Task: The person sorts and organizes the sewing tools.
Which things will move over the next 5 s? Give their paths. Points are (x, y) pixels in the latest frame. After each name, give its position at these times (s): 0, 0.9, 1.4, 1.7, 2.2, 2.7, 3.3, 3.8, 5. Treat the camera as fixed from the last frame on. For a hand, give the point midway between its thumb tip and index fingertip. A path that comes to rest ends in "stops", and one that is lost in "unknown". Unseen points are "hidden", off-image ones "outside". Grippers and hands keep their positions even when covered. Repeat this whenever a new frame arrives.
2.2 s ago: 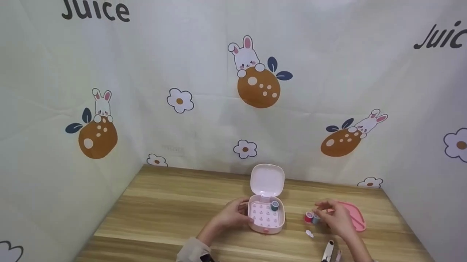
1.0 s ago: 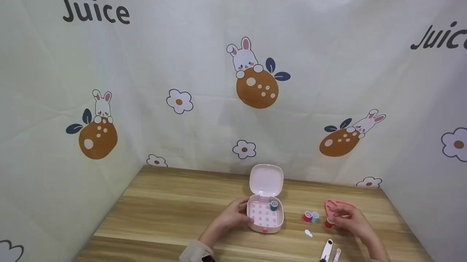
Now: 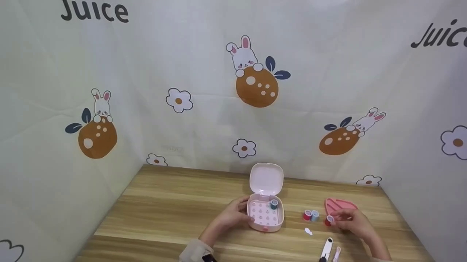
red thread spool: (329, 221) (330, 219) (332, 215) (329, 211) (319, 206) (311, 204) (301, 201) (293, 199) (277, 197)
right hand: (331, 223) (331, 221) (332, 216) (329, 212) (319, 207) (309, 204) (300, 202) (292, 201) (276, 198)

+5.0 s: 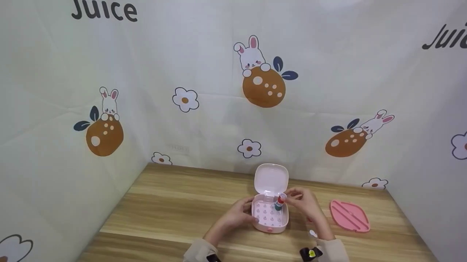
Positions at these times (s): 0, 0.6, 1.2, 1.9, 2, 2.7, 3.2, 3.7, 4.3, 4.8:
red thread spool: (282, 199) (277, 199) (273, 201) (272, 203) stops
right hand: (281, 200) (276, 200) (272, 202) (271, 204) (271, 204) (272, 205) (274, 204) (277, 202) (282, 203) (293, 203)

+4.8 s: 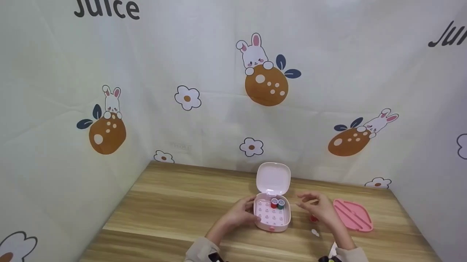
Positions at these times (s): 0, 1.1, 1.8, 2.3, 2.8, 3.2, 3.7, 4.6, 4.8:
light blue thread spool: (322, 217) (322, 217) (322, 217) (322, 217) (322, 217) (322, 217) (324, 214) (320, 208) (319, 207)
right hand: (295, 202) (315, 207) (323, 212) (321, 218) (321, 218) (321, 218) (323, 215) (321, 209) (319, 208)

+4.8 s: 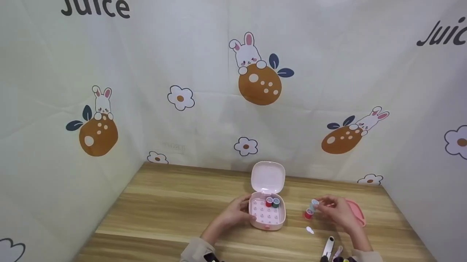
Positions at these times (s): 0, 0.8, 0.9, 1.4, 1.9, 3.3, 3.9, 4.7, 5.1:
light blue thread spool: (314, 205) (303, 202) (301, 202) (292, 199) (283, 197) (265, 197) (264, 197) stops
right hand: (313, 206) (302, 203) (300, 202) (291, 200) (281, 198) (264, 198) (262, 199) stops

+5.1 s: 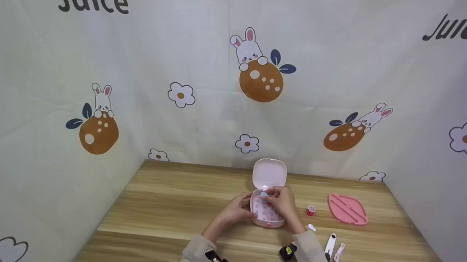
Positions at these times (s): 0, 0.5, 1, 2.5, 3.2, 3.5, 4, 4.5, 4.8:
right hand: (262, 198) (261, 199) (262, 200) (276, 194) (286, 194) (291, 193) (299, 195) (305, 198) (307, 201)

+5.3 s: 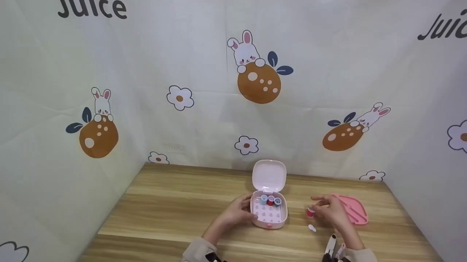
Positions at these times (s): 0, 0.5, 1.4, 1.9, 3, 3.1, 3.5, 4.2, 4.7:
pink thread spool: (310, 212) (310, 212) (311, 212) (311, 211) (310, 207) (309, 206) (306, 204) (294, 200) (283, 198)
right hand: (308, 206) (307, 209) (310, 213) (311, 213) (309, 209) (309, 208) (306, 207) (293, 203) (282, 200)

